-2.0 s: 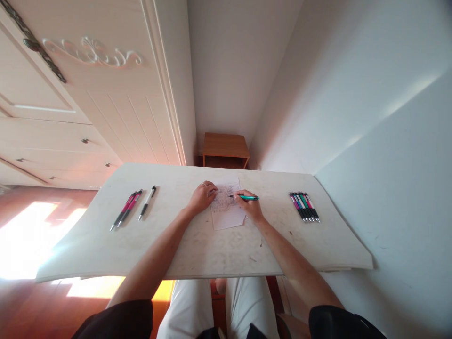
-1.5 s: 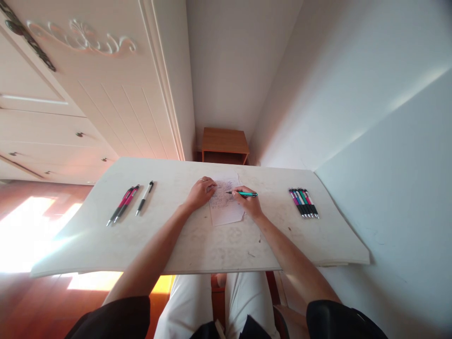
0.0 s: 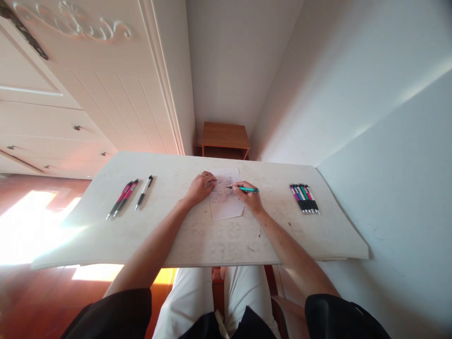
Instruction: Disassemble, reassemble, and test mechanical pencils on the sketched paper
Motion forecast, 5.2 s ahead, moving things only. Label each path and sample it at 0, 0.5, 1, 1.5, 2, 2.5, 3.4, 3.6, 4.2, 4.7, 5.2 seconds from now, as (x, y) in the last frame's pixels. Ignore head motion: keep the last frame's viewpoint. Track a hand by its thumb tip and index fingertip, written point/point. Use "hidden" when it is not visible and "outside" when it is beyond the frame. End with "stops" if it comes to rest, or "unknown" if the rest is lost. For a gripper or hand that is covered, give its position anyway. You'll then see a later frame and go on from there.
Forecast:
green mechanical pencil: (243, 188) (247, 191) (245, 193) (246, 192) (247, 191) (248, 190) (248, 190) (248, 190) (251, 190) (254, 197) (250, 196)
right hand: (235, 187)/(233, 188) (237, 193)/(237, 197) (236, 195)/(235, 200) (237, 193)/(236, 199) (238, 191)/(236, 195) (238, 190)/(237, 194) (239, 190)/(237, 193) (238, 190)/(237, 193) (241, 189)/(239, 192) (246, 195)/(244, 198) (243, 196)/(240, 192)

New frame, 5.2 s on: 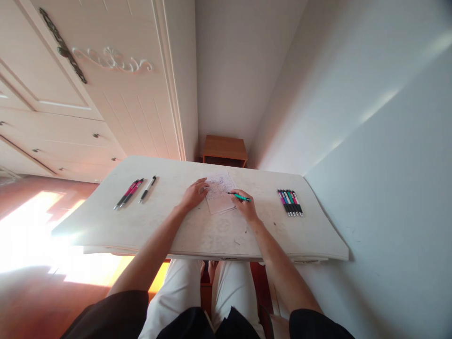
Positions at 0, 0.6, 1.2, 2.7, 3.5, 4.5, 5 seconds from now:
green mechanical pencil: (239, 196) (241, 196) (239, 197) (241, 196) (243, 195) (250, 200) (268, 226)
right hand: (232, 195)/(231, 193) (233, 194)/(231, 194) (231, 196)/(229, 200) (234, 194)/(232, 199) (236, 193)/(234, 197) (245, 195)/(239, 195) (286, 220)/(265, 211)

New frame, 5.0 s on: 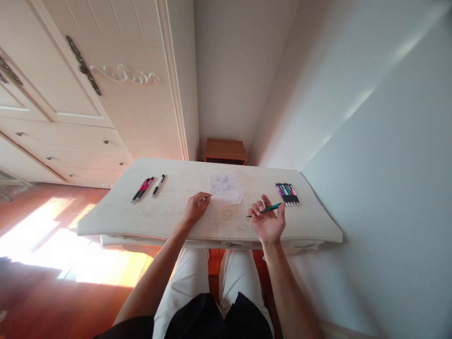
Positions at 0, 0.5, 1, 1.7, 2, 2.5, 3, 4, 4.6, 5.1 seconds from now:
green mechanical pencil: (266, 209) (263, 212) (293, 209) (299, 196) stops
white mechanical pencil: (158, 186) (158, 186) (158, 186) (158, 186) (158, 186) (158, 186) (158, 186) (157, 188) (159, 187) (208, 196)
left hand: (209, 198)/(212, 197) (208, 201)/(212, 200) (208, 200)/(211, 199) (209, 200)/(210, 199) (209, 199)/(210, 198) (209, 199)/(209, 198) (209, 199)/(210, 198) (155, 193)/(152, 190) (151, 193)/(153, 194) (198, 202)/(197, 200)
right hand: (282, 203)/(264, 197) (281, 202)/(263, 200) (287, 210)/(289, 201) (303, 196)/(302, 196) (299, 194)/(299, 196) (300, 194)/(296, 193) (303, 191)/(299, 196) (270, 219)/(268, 218) (271, 220)/(269, 219) (272, 215)/(267, 215)

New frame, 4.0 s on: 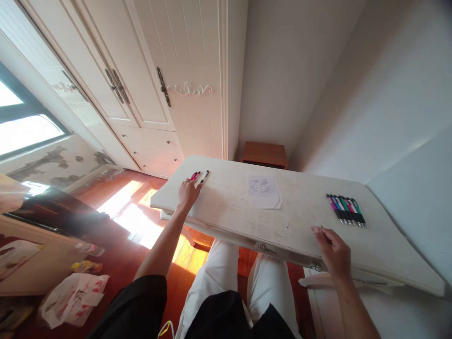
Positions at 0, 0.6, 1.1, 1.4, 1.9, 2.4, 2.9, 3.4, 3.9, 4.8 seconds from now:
white mechanical pencil: (203, 180) (205, 179) (249, 192) (271, 204) (282, 201) (268, 190) (267, 181) (267, 182) (269, 183) (269, 185)
left hand: (201, 183)/(199, 181) (199, 183)/(200, 184) (240, 195)/(239, 193) (266, 211)/(267, 208) (274, 224)/(280, 214) (259, 190)/(261, 182) (258, 181)/(257, 180) (259, 182)/(259, 180) (257, 183)/(258, 183) (255, 185)/(254, 188)
right hand: (316, 230)/(312, 229) (318, 231)/(314, 230) (318, 226)/(312, 225) (289, 218)/(282, 215) (280, 208)/(273, 205) (278, 194)/(278, 194) (281, 177)/(278, 183) (284, 178)/(284, 189) (285, 179)/(288, 190) (285, 182)/(285, 193)

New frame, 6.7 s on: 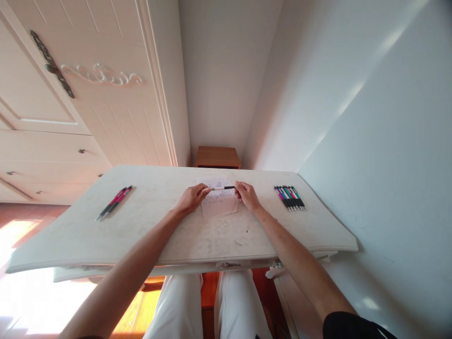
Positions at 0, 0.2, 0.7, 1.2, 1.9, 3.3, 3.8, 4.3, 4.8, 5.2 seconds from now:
white mechanical pencil: (221, 188) (221, 187) (221, 188) (221, 188) (221, 189) (221, 188) (221, 187) (216, 195) stops
left hand: (210, 189)/(209, 193) (212, 193)/(209, 186) (211, 191)/(209, 190) (209, 189)/(206, 197) (208, 188)/(206, 195) (209, 189)/(207, 192) (212, 193)/(209, 186) (218, 198)/(218, 192) (217, 196)/(218, 197) (216, 197)/(217, 198)
right hand: (236, 182)/(237, 193) (236, 181)/(238, 192) (236, 182)/(237, 193) (236, 182)/(237, 192) (236, 182)/(237, 193) (237, 181)/(237, 192) (237, 181)/(237, 192) (230, 186)/(232, 198) stops

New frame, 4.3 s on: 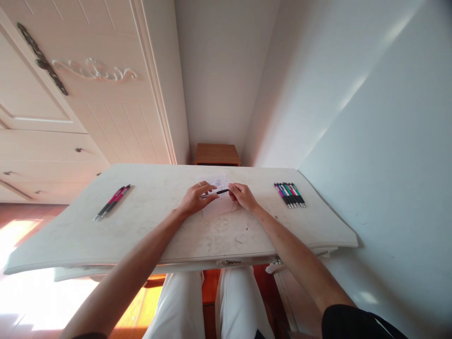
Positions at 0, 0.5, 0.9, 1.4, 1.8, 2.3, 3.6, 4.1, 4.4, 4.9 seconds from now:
white mechanical pencil: (215, 193) (215, 194) (214, 194) (214, 194) (214, 193) (217, 186) (208, 184) (207, 187) (204, 186) (203, 184)
left hand: (217, 196)/(217, 190) (216, 195)/(217, 195) (215, 195)/(216, 196) (215, 195)/(215, 198) (216, 194)/(217, 195) (212, 190)/(210, 185) (205, 183)/(205, 184) (203, 183)/(206, 180) (199, 182)/(206, 180) (197, 179)/(204, 178)
right hand: (229, 184)/(231, 195) (228, 185)/(229, 196) (227, 187)/(228, 197) (227, 189)/(227, 198) (227, 188)/(227, 197) (234, 180)/(235, 191) (242, 176)/(242, 186) (245, 179)/(247, 188) (244, 181)/(246, 190) (243, 182)/(245, 191)

